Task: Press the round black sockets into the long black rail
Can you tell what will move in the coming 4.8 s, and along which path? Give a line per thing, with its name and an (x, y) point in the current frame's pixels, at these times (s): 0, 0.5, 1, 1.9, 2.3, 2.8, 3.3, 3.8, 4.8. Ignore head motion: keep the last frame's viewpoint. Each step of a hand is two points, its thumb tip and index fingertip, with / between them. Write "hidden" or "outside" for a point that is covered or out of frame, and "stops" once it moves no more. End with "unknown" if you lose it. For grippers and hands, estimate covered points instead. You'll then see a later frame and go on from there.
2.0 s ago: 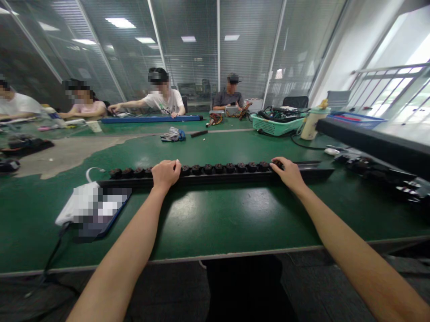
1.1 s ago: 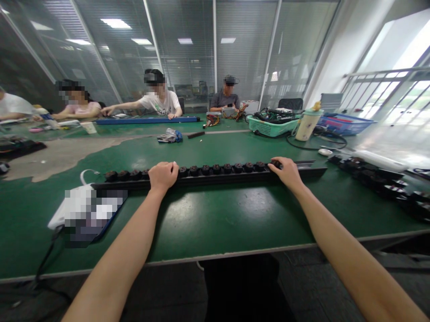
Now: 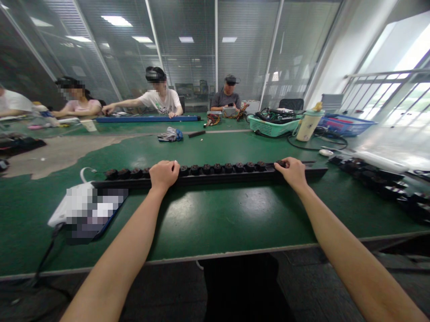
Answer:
round black socket: (282, 165) (284, 164) (285, 164) (286, 164) (288, 165) (289, 164) (291, 165) (292, 164) (295, 164)
right hand: (274, 162)/(278, 165) (277, 162)/(281, 165) (278, 164)/(283, 164) (278, 161)/(283, 165) (278, 163)/(285, 166) (279, 162)/(286, 166) (282, 161)/(287, 166) (282, 160)/(287, 166) (286, 160)/(291, 165)

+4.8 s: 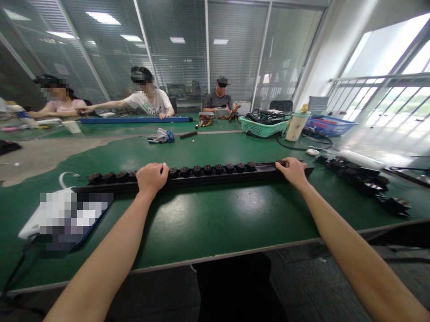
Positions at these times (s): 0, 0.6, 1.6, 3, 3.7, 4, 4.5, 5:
round black socket: (284, 165) (286, 164) (289, 163) (293, 163) (296, 163) (297, 163) (298, 162) (301, 162)
right hand: (275, 161)/(280, 166) (278, 161)/(282, 165) (283, 162)/(286, 163) (287, 161)/(288, 162) (290, 160)/(292, 162) (290, 161)/(292, 162) (290, 159)/(293, 162) (293, 159)/(295, 161)

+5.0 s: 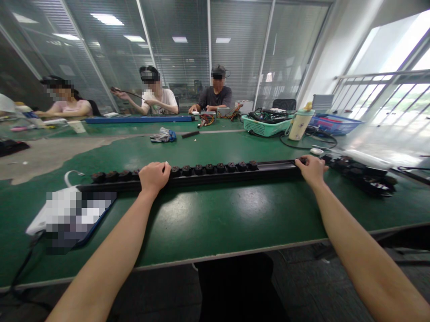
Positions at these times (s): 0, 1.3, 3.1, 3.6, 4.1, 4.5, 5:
round black socket: (304, 161) (309, 161) (318, 162) (322, 161) (325, 162) stops
right hand: (296, 158)/(299, 161) (301, 160)/(305, 159) (308, 160)/(312, 163) (314, 160)/(318, 163) (323, 159)/(335, 156) (249, 161)/(253, 164) (249, 166)/(250, 164)

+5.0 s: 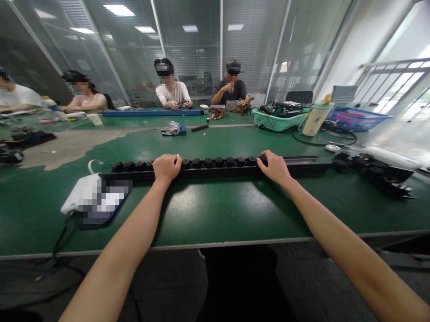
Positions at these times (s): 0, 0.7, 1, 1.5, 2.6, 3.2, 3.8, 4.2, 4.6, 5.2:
round black socket: (263, 160) (265, 160) (265, 159) (265, 159) (265, 160) (266, 160) (267, 159) (268, 160) (269, 159) (272, 158)

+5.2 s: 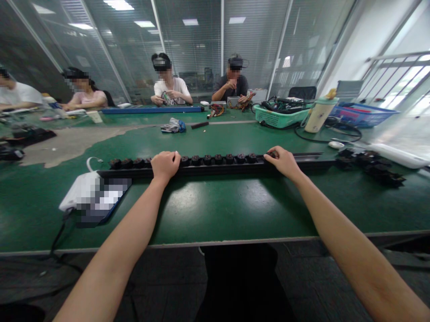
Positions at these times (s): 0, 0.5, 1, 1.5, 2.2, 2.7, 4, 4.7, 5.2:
round black socket: (273, 155) (273, 155) (273, 155) (273, 155) (275, 155) (276, 155) (279, 154) stops
right hand: (264, 155)/(267, 155) (266, 155)/(267, 156) (267, 155)/(268, 156) (267, 155)/(268, 156) (269, 155)/(270, 156) (270, 155)/(271, 155) (274, 155)/(274, 156) stops

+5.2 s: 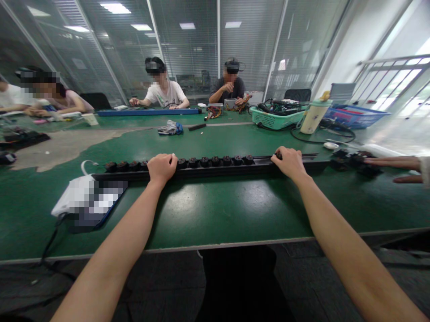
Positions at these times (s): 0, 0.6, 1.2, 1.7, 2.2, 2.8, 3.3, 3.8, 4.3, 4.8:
round black socket: (279, 156) (279, 156) (280, 156) (282, 155) (283, 155) (285, 155) (286, 154) (288, 155) (290, 154) (292, 154)
right hand: (273, 156)/(274, 157) (274, 156)/(275, 157) (275, 155)/(276, 157) (277, 155)/(278, 157) (278, 155)/(279, 157) (279, 155)/(281, 157) (280, 155)/(283, 156) (282, 154)/(285, 155) (284, 154)/(287, 155) (287, 154)/(290, 154)

